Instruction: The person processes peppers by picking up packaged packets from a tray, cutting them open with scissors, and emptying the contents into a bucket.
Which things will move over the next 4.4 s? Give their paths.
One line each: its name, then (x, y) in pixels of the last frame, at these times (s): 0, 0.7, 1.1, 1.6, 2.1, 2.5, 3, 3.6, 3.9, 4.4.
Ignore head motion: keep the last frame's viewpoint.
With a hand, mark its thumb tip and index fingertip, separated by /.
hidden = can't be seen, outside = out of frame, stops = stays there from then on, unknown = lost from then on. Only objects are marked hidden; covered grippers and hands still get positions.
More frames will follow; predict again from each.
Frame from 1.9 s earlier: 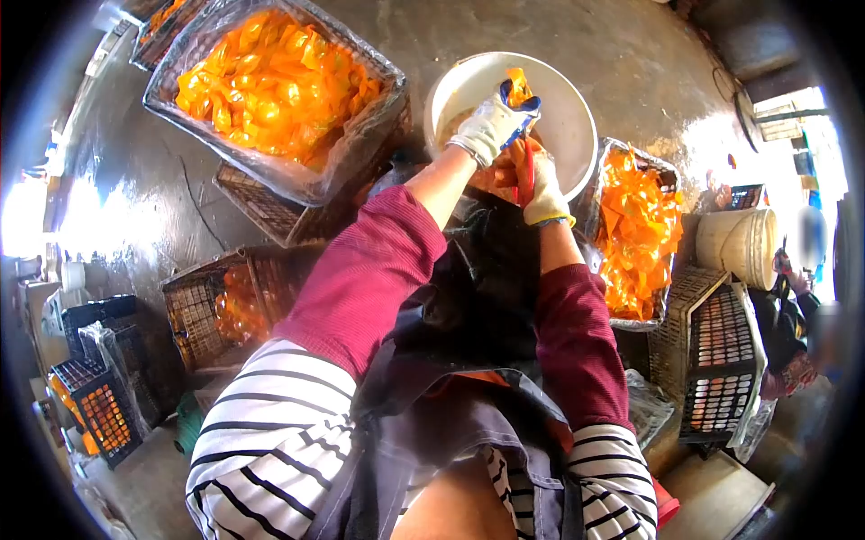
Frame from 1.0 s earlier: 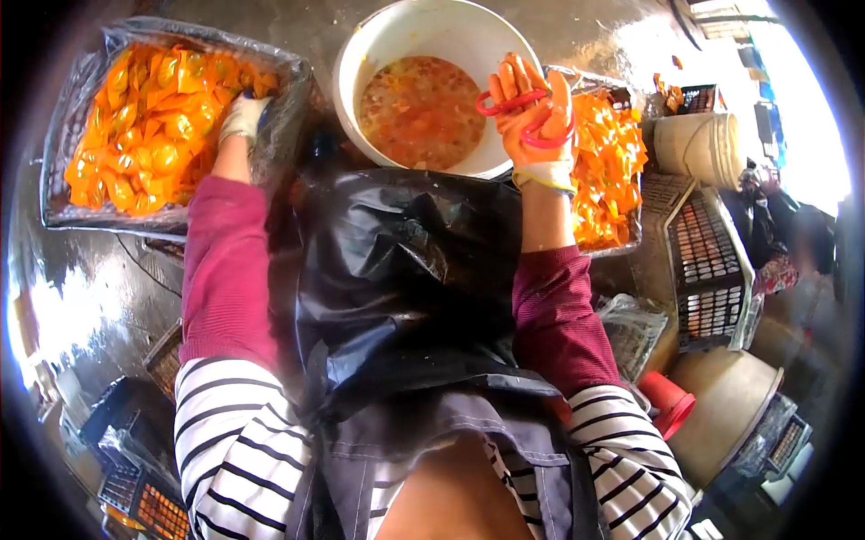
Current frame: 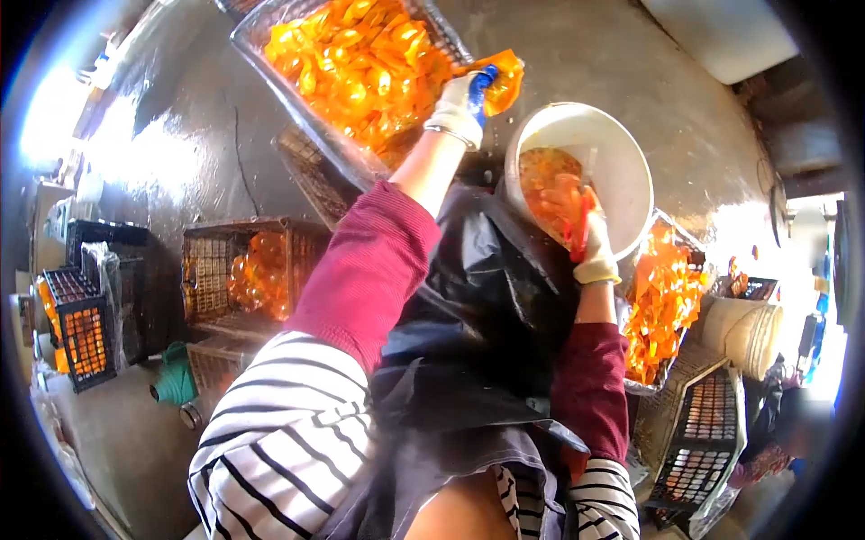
red-handled scissors: (585, 213) (592, 202) (586, 201) (578, 202) (589, 205) (587, 211) (640, 229) (634, 218) (611, 207) (583, 203)
orange pepper packet: (497, 81) (591, 136) (587, 150) (578, 160) (579, 149) (592, 157) (696, 226) hidden hidden hidden
orange pepper packet: hidden hidden hidden hidden hidden hidden hidden (437, 88) (430, 95) (588, 138)
left hand: (497, 79)/(490, 79) (581, 146)/(580, 131) (568, 149)/(559, 147) (564, 144)/(549, 138) (569, 134)/(564, 138) (585, 141)/(587, 138) (466, 76)/(461, 83) (443, 105)/(443, 98) (422, 96)/(424, 89) (583, 120)/(572, 122)
right hand: (582, 190)/(570, 180) (585, 190)/(575, 188) (576, 191)/(579, 189) (568, 201)/(577, 195) (583, 187)/(571, 196) (590, 202)/(588, 198) (671, 215)/(651, 196) (661, 195)/(638, 179) (637, 195)/(617, 172) (571, 189)/(564, 182)

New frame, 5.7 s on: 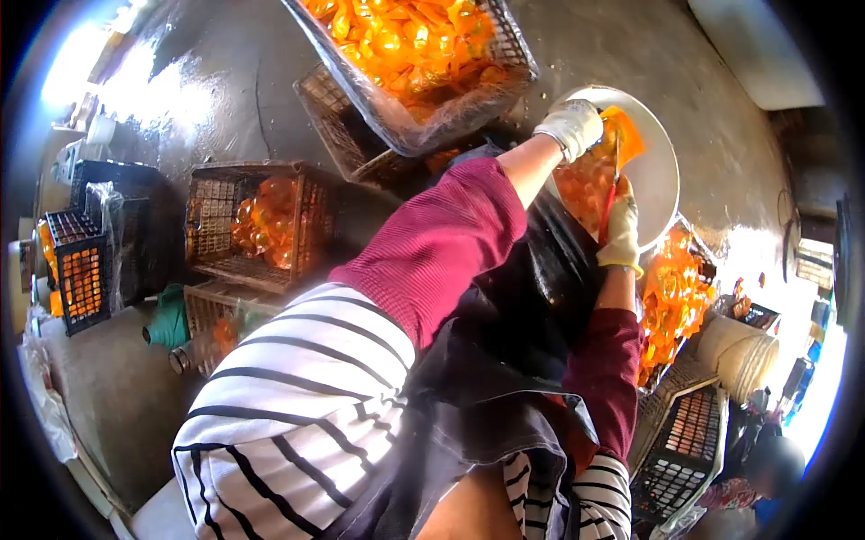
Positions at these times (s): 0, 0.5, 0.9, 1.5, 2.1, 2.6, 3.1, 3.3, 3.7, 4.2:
red-handled scissors: (614, 186) (606, 190) (614, 188) (614, 194) (677, 232) (683, 248) (681, 252) (677, 251) (626, 196) (620, 188)
orange pepper packet: (619, 138) (611, 145) (615, 136) (621, 139) (728, 252) (720, 272) (720, 272) hidden hidden hidden
orange pepper packet: hidden hidden hidden hidden hidden (438, 63) (605, 91) (606, 108) (625, 122) (628, 142)
left hand: (595, 124)/(589, 128) (597, 122)/(592, 121) (626, 129)/(617, 129) (621, 133)/(609, 122) (502, 74)/(488, 63) (427, 46)/(444, 42) (600, 74)/(601, 82) (616, 106)/(612, 106) (627, 100)/(623, 102) (607, 146)/(602, 131)
right hand: (609, 178)/(602, 173) (593, 187)/(603, 178) (611, 176)/(598, 175) (619, 190)/(621, 183) (707, 222)/(692, 200) (710, 258)/(700, 215) (691, 224)/(679, 207) (686, 227)/(676, 212) (617, 180)/(611, 168) (614, 179)/(618, 169)

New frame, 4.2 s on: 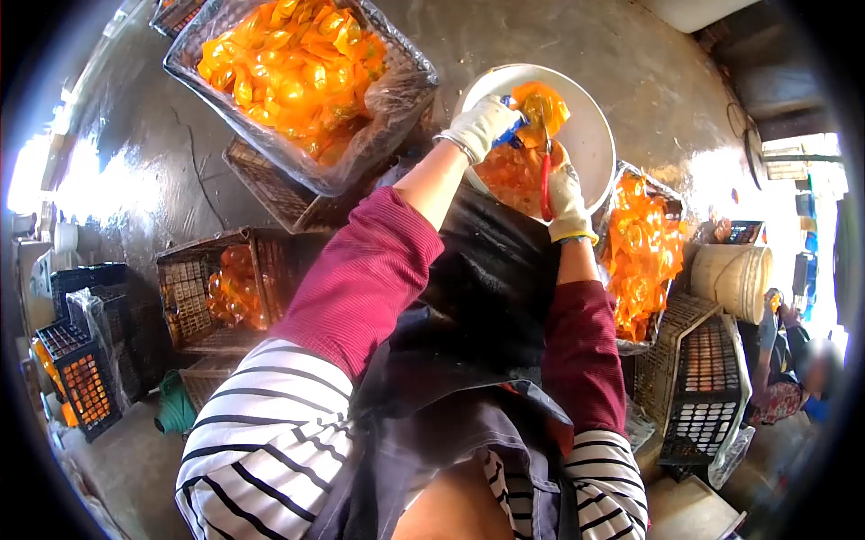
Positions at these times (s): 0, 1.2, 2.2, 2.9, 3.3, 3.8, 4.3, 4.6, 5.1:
red-handled scissors: (547, 159) (598, 167) (614, 186) (601, 183) (560, 177) (538, 162) (541, 160) (542, 159) (544, 166)
orange pepper packet: (539, 112) (623, 104) hidden hidden hidden hidden hidden hidden hidden
orange pepper packet: hidden hidden hidden (335, 147) (386, 70) (520, 103) (526, 112) (527, 110) (537, 104)
left hand: (519, 123)/(512, 110) (412, 80)/(396, 69) (334, 160)/(326, 161) (337, 155)/(330, 150) (383, 59)/(396, 53) (515, 68)/(528, 74) (525, 112)/(523, 116) (525, 103)/(522, 110) (556, 110)/(548, 113)
right hand: (537, 152)/(541, 141) (609, 161)/(599, 147) (642, 168)/(619, 148) (627, 158)/(600, 139) (554, 148)/(544, 139) (521, 156)/(518, 155) (533, 159)/(533, 148) (530, 153)/(525, 153) (537, 148)/(523, 149)

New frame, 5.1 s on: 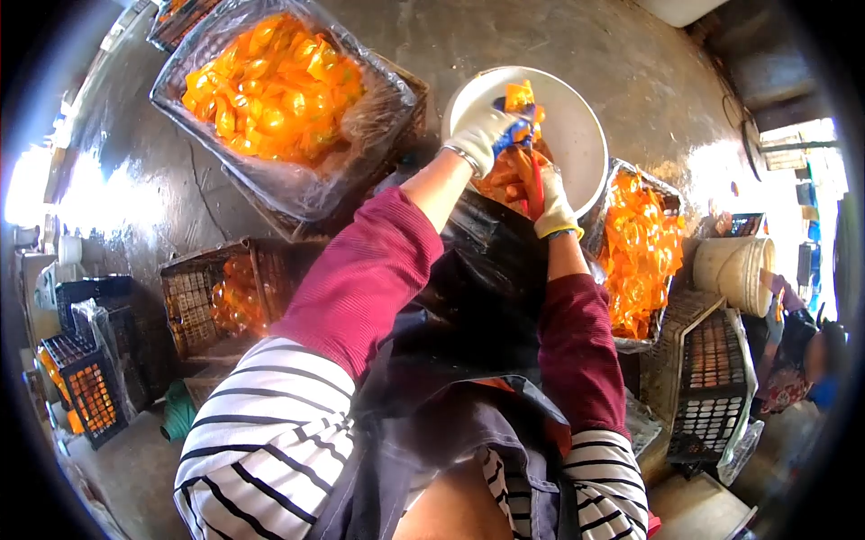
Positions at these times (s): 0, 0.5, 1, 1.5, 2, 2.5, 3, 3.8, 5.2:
red-handled scissors: (534, 167) (556, 168) (611, 192) (572, 172) (537, 169) (551, 154) (513, 163) (516, 163) (522, 163)
orange pepper packet: (522, 105) (557, 102) hidden hidden hidden hidden hidden hidden hidden
orange pepper packet: hidden hidden hidden (303, 104) (478, 76) (445, 80) (506, 78) (516, 94) (509, 110)
left hand: (540, 110)/(534, 114) (337, 88)/(326, 85) (316, 114)/(304, 105) (285, 95)/(287, 86) (466, 58)/(463, 57) (449, 89)/(440, 84) (480, 48)/(502, 48) (495, 66)/(518, 70) (514, 122)/(504, 102)
right hand: (525, 149)/(512, 151) (548, 137)/(522, 136) (642, 184)/(617, 149) (580, 147)/(561, 139) (528, 155)/(532, 138) (544, 146)/(541, 135) (493, 161)/(486, 149) (503, 150)/(499, 141) (508, 162)/(514, 153)

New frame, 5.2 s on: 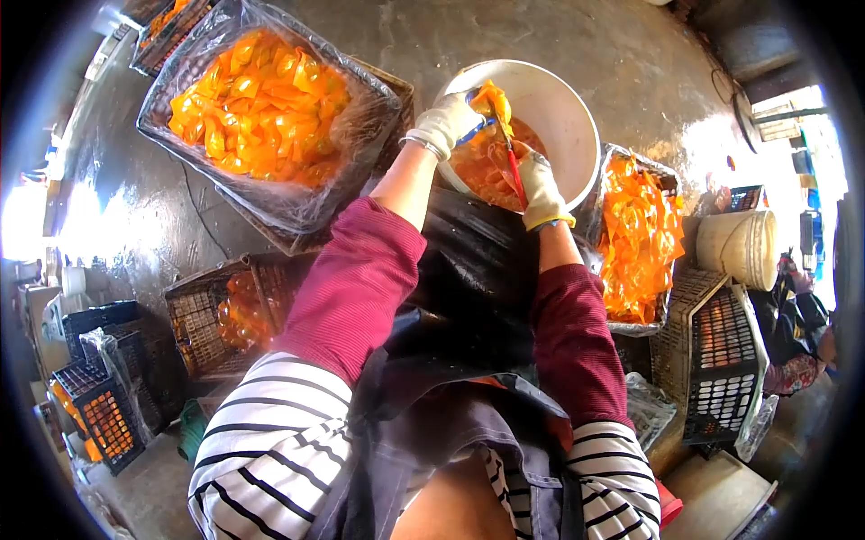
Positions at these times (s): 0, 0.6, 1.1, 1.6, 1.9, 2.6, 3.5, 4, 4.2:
red-handled scissors: (512, 157) (515, 156) (521, 153) (548, 144) (545, 155) (546, 150) (512, 153) (521, 149) (519, 151)
orange pepper packet: (493, 104) (493, 111) (503, 100) (508, 88) (517, 100) (476, 61) (497, 80) (507, 95) (499, 98)
left hand: (500, 116)/(487, 96) (493, 90)/(492, 92) (492, 103)/(486, 92) (480, 62)/(510, 68) (504, 78)/(517, 80) (466, 60)/(464, 68) (487, 60)/(485, 73) (506, 79)/(507, 74) (513, 97)/(500, 76)
right hand: (498, 156)/(504, 147) (501, 148)/(495, 150) (511, 151)/(513, 138) (535, 138)/(504, 143) (529, 136)/(510, 140) (534, 145)/(528, 141) (491, 150)/(490, 142) (502, 144)/(503, 142) (501, 146)/(509, 144)

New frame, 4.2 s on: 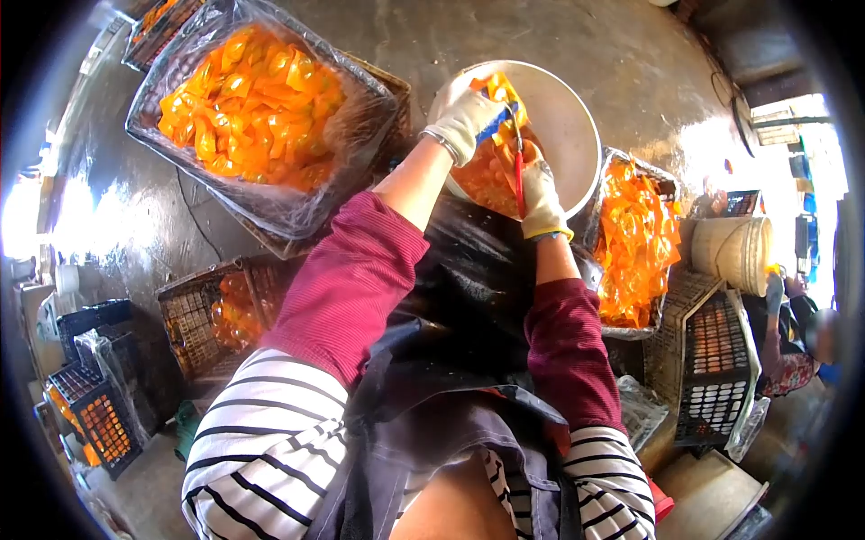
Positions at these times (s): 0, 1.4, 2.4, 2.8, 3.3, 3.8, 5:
red-handled scissors: (519, 157) (532, 152) (656, 220) (641, 330) (638, 225) (627, 224) hidden
orange pepper packet: (501, 103) (521, 97) (661, 149) hidden hidden hidden hidden
left hand: (517, 103)/(503, 79) (512, 98)/(510, 89) (498, 119)/(514, 107) (501, 131)/(509, 127) (522, 133)/(528, 124) (541, 125)/(543, 113) (167, 90)/(154, 78)
right hand: (501, 151)/(509, 148) (517, 149)/(501, 137) (663, 214)/(653, 198) (633, 333)/(637, 337) (635, 236)/(646, 231) (626, 207)/(626, 212) (675, 244)/(668, 240)

